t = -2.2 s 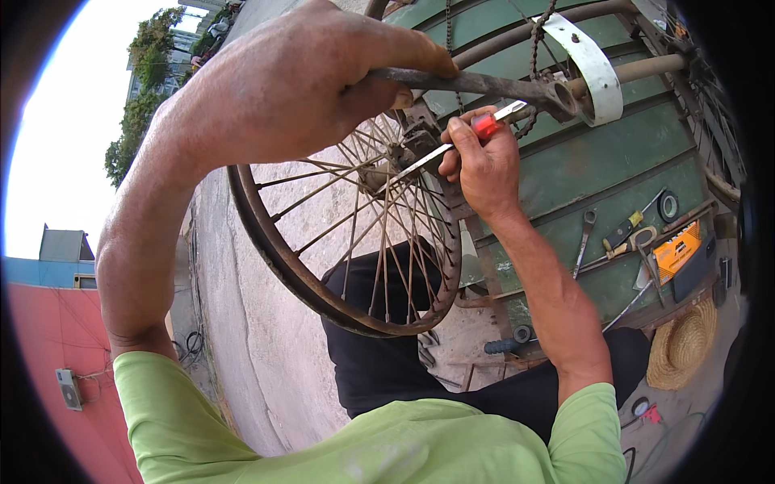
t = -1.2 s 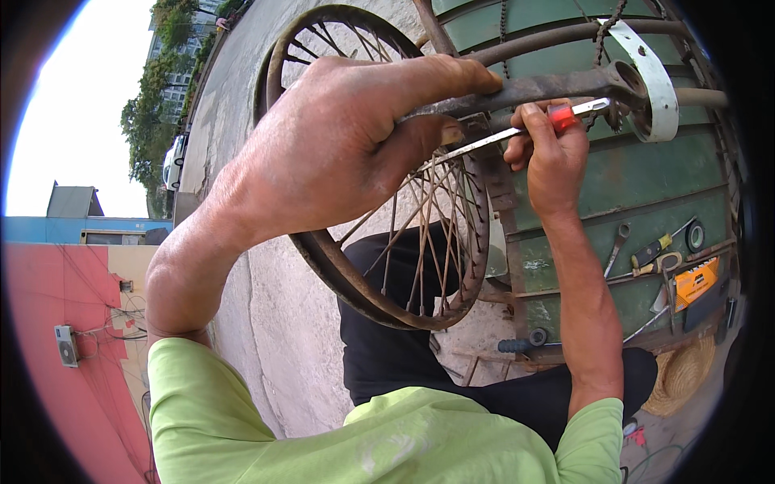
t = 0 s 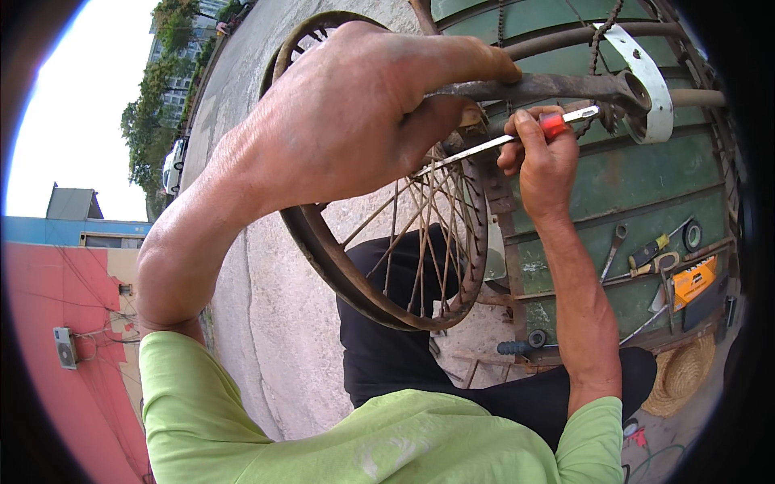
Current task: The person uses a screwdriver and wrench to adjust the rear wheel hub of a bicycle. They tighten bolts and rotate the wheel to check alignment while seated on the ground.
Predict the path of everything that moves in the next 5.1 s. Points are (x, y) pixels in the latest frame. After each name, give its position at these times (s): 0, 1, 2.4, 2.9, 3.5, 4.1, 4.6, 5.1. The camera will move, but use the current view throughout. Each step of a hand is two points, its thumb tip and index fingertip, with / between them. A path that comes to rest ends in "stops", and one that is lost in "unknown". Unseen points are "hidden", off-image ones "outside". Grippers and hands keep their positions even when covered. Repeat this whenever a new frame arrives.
red-handled screwdriver: (515, 137) (515, 141) (519, 148) (515, 145) (560, 132) (562, 124) (557, 125) (524, 147)
dark metal crank-shaped wrench: (539, 86) (591, 84) (555, 75) (648, 88) (534, 38) (439, 29) (505, 25) (503, 34)
rusty spoked wheel: (409, 175) (409, 175) (409, 175) (409, 175) (418, 162) stops
left hand: (460, 107)/(498, 67) (521, 110)/(563, 67) (489, 94)/(528, 59) (600, 88)/(612, 73) (453, 56)/(489, 21) (410, 57)/(431, 10) (420, 53)/(448, 6) (428, 60)/(456, 10)
right hand: (520, 111)/(521, 121) (517, 119)/(518, 124) (523, 126)/(526, 130) (520, 122)/(519, 134) (573, 101)/(567, 111) (582, 93)/(570, 108) (588, 93)/(578, 101) (537, 119)/(529, 132)

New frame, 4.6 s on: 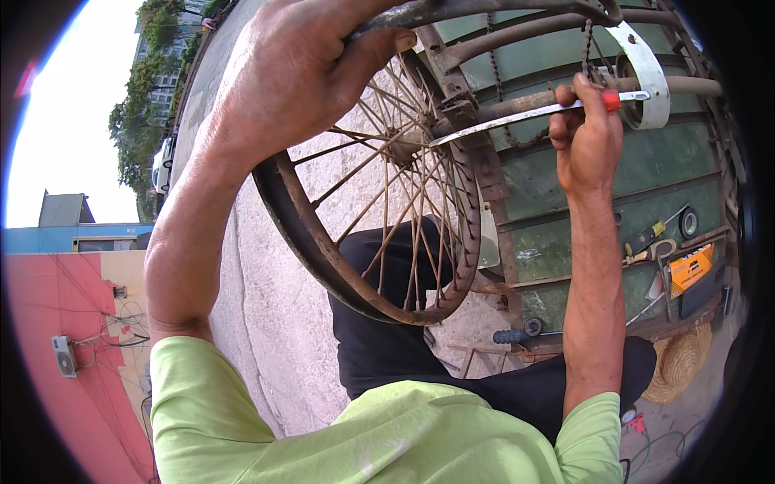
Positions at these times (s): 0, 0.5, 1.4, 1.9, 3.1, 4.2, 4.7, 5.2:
red-handled screwdriver: (551, 109) (517, 131) (507, 123) (504, 120) (517, 126) (521, 123) (507, 122) (503, 115)
dark metal crank-shaped wrench: (496, 2) (495, 11) (514, 7) (657, 49) (505, 78) (446, 7) (479, 9) (493, 11)
left hand: (406, 33)/outside (415, 40)/outside (437, 31)/outside (587, 24)/(623, 21) (431, 98)/(463, 58) (411, 34)/outside (424, 30)/outside (430, 35)/outside
right hand: (583, 77)/(572, 85) (530, 103)/(521, 116) (512, 95)/(506, 113) (502, 97)/(496, 110) (525, 94)/(517, 109) (536, 92)/(525, 108) (518, 94)/(506, 112) (508, 88)/(499, 108)

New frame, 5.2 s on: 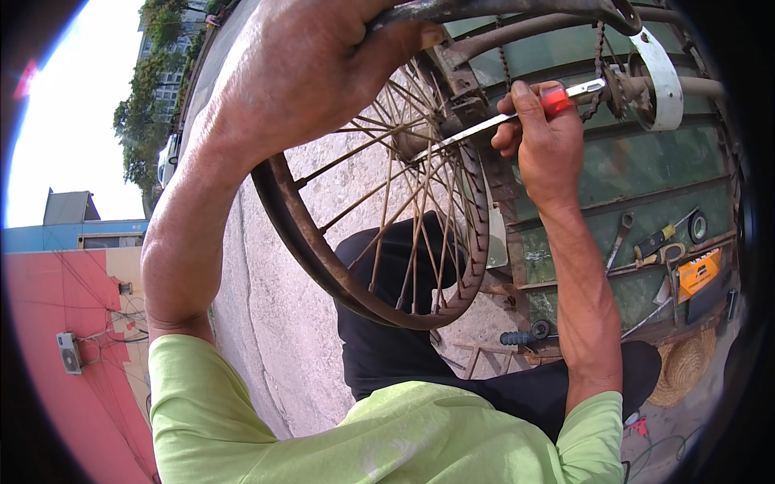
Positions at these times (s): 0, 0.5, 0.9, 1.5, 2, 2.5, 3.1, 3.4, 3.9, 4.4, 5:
red-handled screwdriver: (515, 114) (517, 117) (518, 116) (515, 120) (516, 118) (516, 117) (510, 114) (509, 114) (525, 118) (583, 103) (531, 119)
dark metal crank-shaped wrench: (509, 4) (510, 4) (508, 8) (542, 23) (530, 26) (544, 26) (615, 76) (634, 25) (496, 58) (463, 26) outside
left hand: (441, 28)/outside (433, 31)/outside (441, 31)/outside (472, 38)/(498, 0) (466, 42)/(490, 5) (473, 40)/(503, 6) (570, 14)/(593, 10) (536, 3)/outside (412, 85)/(448, 44) outside (403, 21)/outside
right hand: (520, 86)/(511, 106) (524, 86)/(518, 105) (528, 85)/(518, 105) (519, 90)/(514, 109) (521, 86)/(516, 109) (519, 88)/(513, 109) (511, 87)/(504, 105) (510, 89)/(503, 108) (532, 84)/(528, 105) (610, 68)/(594, 83) (543, 85)/(533, 103)

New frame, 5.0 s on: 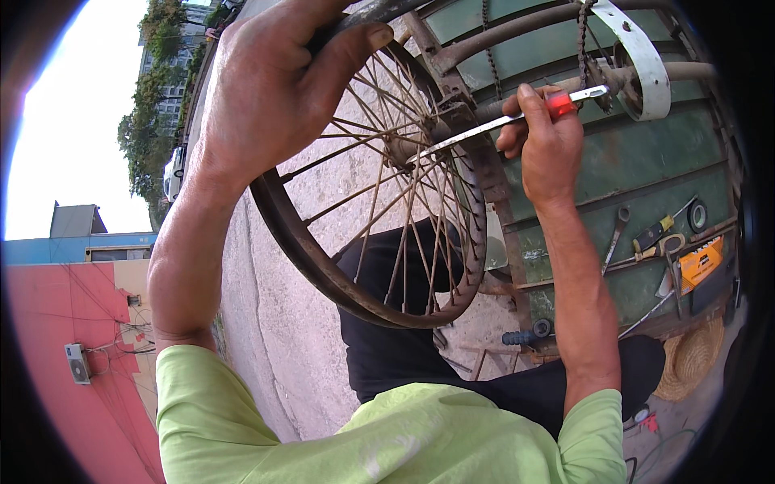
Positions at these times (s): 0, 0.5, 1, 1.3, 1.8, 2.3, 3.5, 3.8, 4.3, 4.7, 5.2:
red-handled screwdriver: (515, 119) (501, 118) (497, 117) (498, 117) (500, 116) (497, 116) (502, 115) (499, 118) (500, 118) (498, 117) (495, 111)
dark metal crank-shaped wrench: (387, 8) outside (480, 22) (476, 21) (473, 18) (490, 17) (494, 54) (488, 71) (488, 66) (503, 53) outside
left hand: (375, 37)/outside (396, 42)/outside (407, 59)/outside (403, 54)/(429, 0) (407, 53)/outside (412, 43)/outside (406, 93)/(432, 54) (407, 106)/(432, 65) (406, 98)/(435, 57) (411, 83)/(441, 42) outside
right hand: (524, 85)/(517, 103) (509, 87)/(505, 106) (501, 86)/(499, 103) (505, 85)/(501, 105) (506, 85)/(502, 103) (500, 84)/(494, 105) (506, 84)/(504, 106) (507, 86)/(504, 106) (502, 89)/(502, 106) (503, 87)/(499, 107) (489, 91)/(488, 107)

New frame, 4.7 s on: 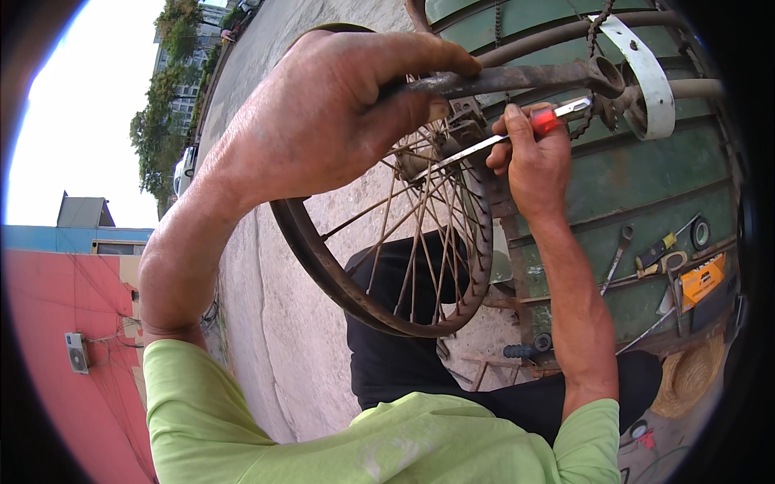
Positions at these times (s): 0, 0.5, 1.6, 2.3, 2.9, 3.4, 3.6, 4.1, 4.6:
red-handled screwdriver: (506, 136) (504, 129) (515, 137) (510, 136) (519, 137) (557, 130) (555, 133) (533, 135) (516, 147)
dark metal crank-shaped wrench: (511, 77) outside (500, 98) (570, 54) (521, 80) (466, 52) (415, 27) hidden hidden
left hand: (425, 103)/(454, 65) outside (417, 141)/(442, 86) (464, 66)/(509, 33) (419, 128)/(448, 69) (387, 103)/(404, 54) (381, 62)/(394, 19) (382, 18)/outside (386, 26)/(385, 1)
right hand: (512, 106)/(508, 125) (498, 110)/(498, 125) (518, 108)/(517, 124) (511, 109)/(509, 126) (523, 107)/(521, 126) (590, 94)/(582, 102) (580, 97)/(572, 107) (547, 107)/(538, 120) (524, 119)/(515, 135)

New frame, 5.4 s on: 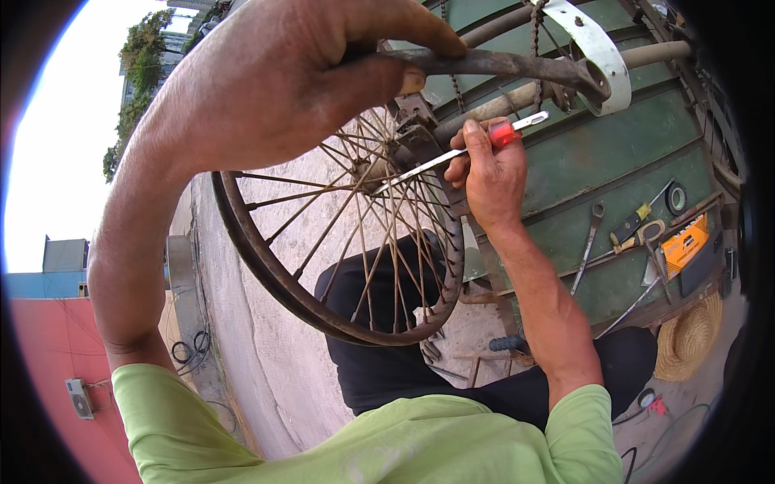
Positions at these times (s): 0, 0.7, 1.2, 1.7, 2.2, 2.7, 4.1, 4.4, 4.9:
red-handled screwdriver: (466, 149) (482, 141) (498, 129) (496, 130) (463, 145) (464, 142) (482, 138) (489, 132) (501, 128)
dark metal crank-shaped wrench: (496, 63) (459, 98) (295, 44) (329, 55) (315, 47) (367, 30) (407, 62) hidden hidden
rusty spoked wheel: (372, 174) (372, 174) (364, 179) (369, 176) (364, 177) (364, 177) (364, 177) (364, 177) (357, 181)
left hand: (379, 81)/(418, 56) (371, 150)/(396, 96) (298, 57)/(297, 18) (301, 100)/(294, 45) (312, 67)/(302, 29) (336, 70)/(347, 22) (338, 120)/(354, 71) (292, 19)/outside (291, 57)/(285, 24)
right hand: (470, 122)/(466, 138) (481, 110)/(478, 130) (519, 89)/(512, 107) (503, 96)/(497, 113) (472, 113)/(465, 131) (464, 115)/(460, 132) (487, 106)/(484, 124) (499, 99)/(495, 114) (529, 88)/(522, 99)

